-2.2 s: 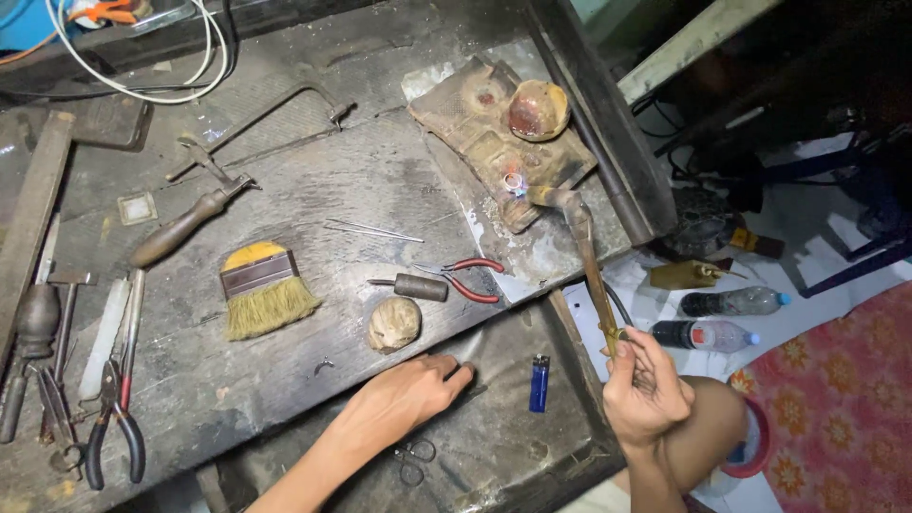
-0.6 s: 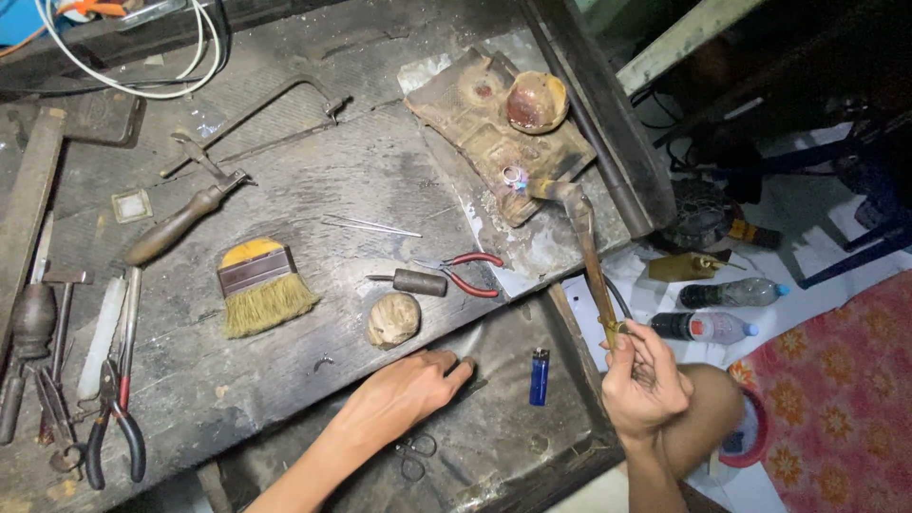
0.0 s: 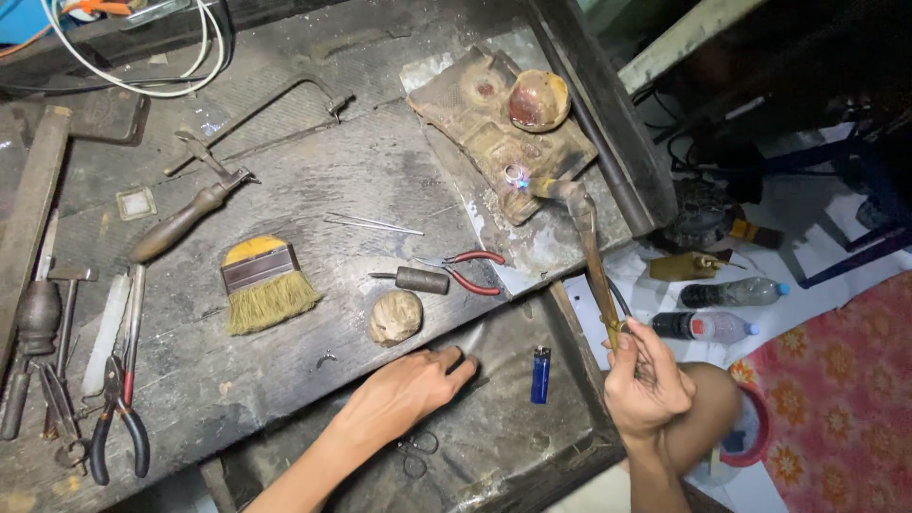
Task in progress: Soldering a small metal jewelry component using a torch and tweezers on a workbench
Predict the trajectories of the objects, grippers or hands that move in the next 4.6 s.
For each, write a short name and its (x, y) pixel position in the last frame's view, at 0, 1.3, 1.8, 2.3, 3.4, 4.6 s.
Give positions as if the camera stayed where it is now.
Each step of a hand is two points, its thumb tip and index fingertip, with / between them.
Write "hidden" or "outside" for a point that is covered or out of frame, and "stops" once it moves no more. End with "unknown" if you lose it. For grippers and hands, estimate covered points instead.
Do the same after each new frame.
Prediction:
left hand: (435, 379)/(459, 372) (439, 388)/(482, 364) (434, 386)/(481, 358) (450, 387)/(481, 364) (444, 389)/(478, 373) (443, 386)/(482, 363)

